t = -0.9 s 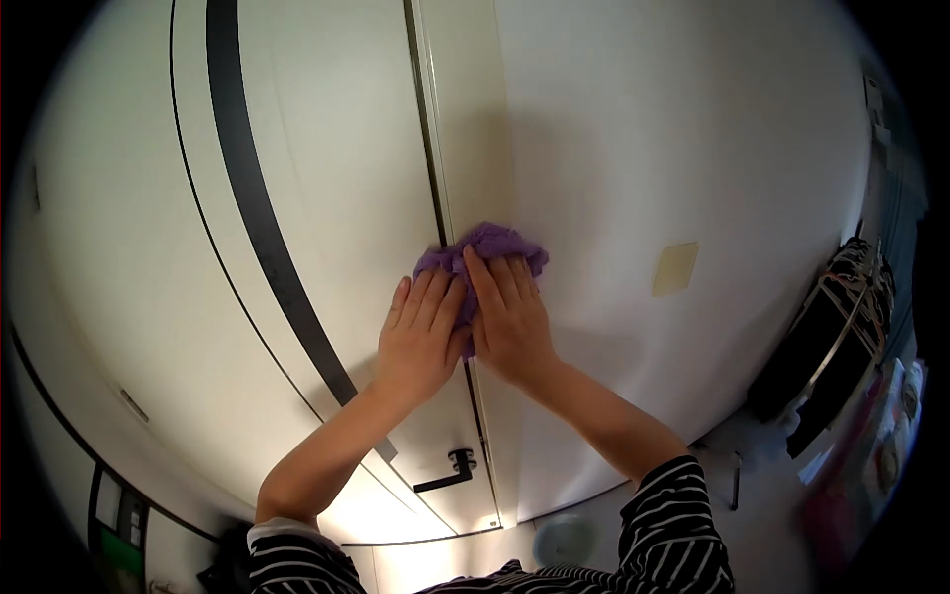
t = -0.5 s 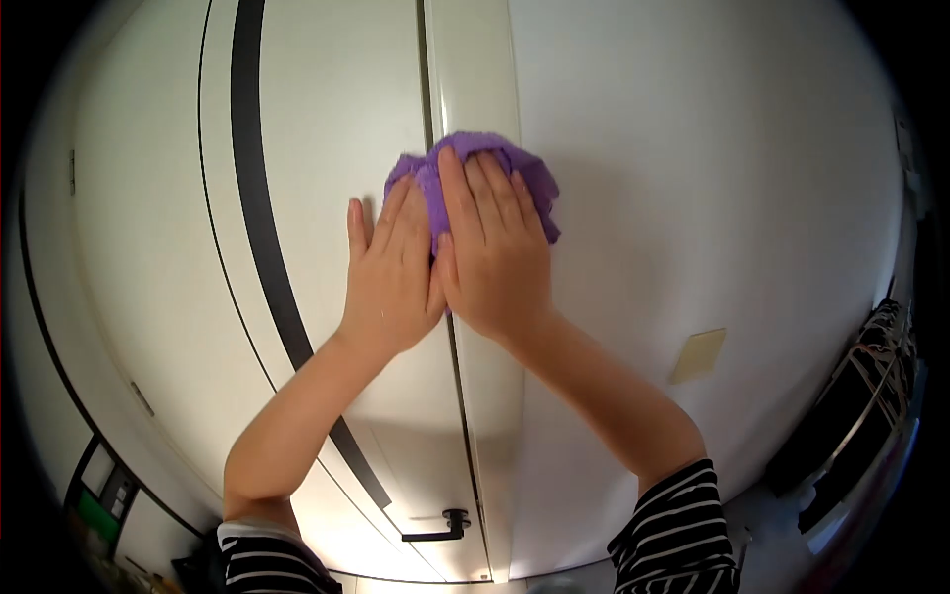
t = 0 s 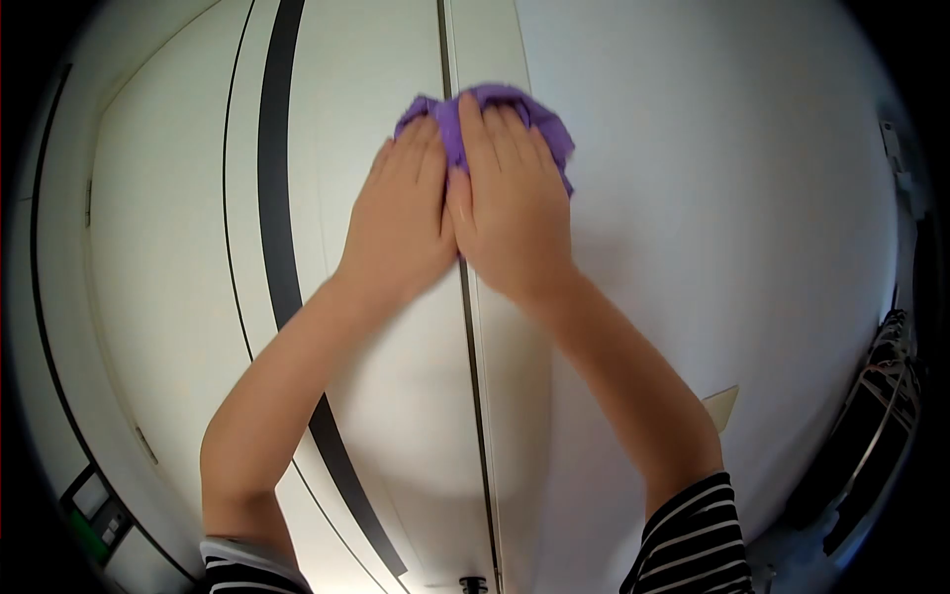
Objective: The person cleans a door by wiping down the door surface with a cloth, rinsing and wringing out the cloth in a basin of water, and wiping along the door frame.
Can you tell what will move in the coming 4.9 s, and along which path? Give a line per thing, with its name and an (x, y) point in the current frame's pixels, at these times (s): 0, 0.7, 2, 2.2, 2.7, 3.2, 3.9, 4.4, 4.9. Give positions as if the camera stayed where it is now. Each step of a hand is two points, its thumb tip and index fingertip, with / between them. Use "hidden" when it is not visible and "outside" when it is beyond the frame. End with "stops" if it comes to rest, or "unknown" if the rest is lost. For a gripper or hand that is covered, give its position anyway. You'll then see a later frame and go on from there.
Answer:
purple cloth: (478, 131) (442, 81) (471, 41) (487, 170) (504, 477) (511, 390) (521, 517) (524, 547) (522, 544)
left hand: (460, 184)/(447, 130) (412, 140)/(400, 86) (430, 92)/(433, 47) (439, 231)/(451, 170) (482, 516)/(482, 494) (476, 452)/(481, 417) (498, 556)/(499, 528) (495, 576)/(506, 557) (504, 580)/(500, 551)
right hand: (461, 170)/(476, 105) (436, 110)/(433, 54) (462, 66)/(481, 9) (478, 214)/(495, 138) (494, 508)/(502, 474) (497, 432)/(504, 384) (504, 545)/(508, 516) (501, 563)/(514, 544) (503, 573)/(509, 543)

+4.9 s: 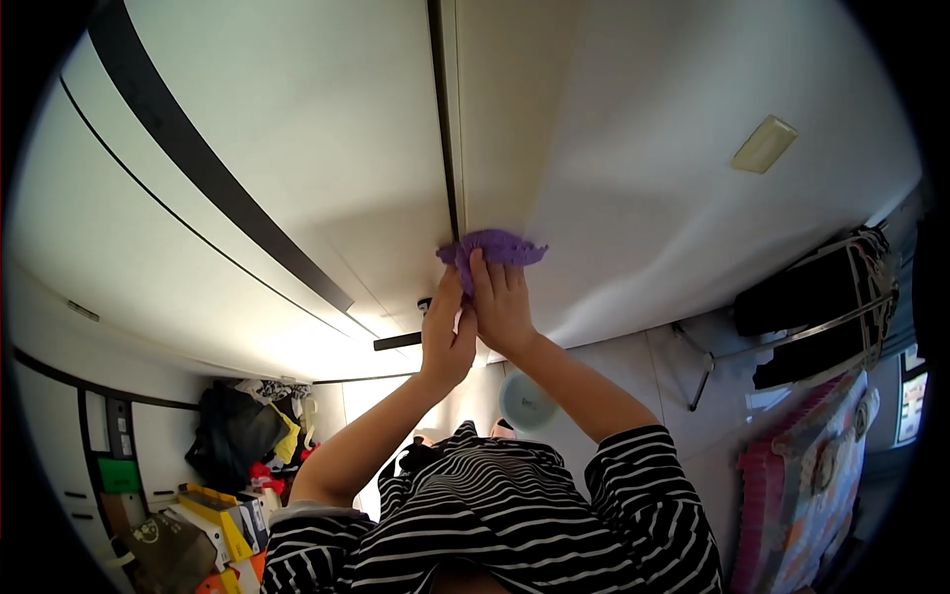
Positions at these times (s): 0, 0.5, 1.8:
purple cloth: (488, 254) (488, 265) (481, 322)
left hand: (467, 309)/(459, 265) (472, 312)/(468, 279) (468, 355)/(471, 328)
right hand: (465, 297)/(471, 252) (468, 295)/(466, 265) (472, 349)/(470, 323)

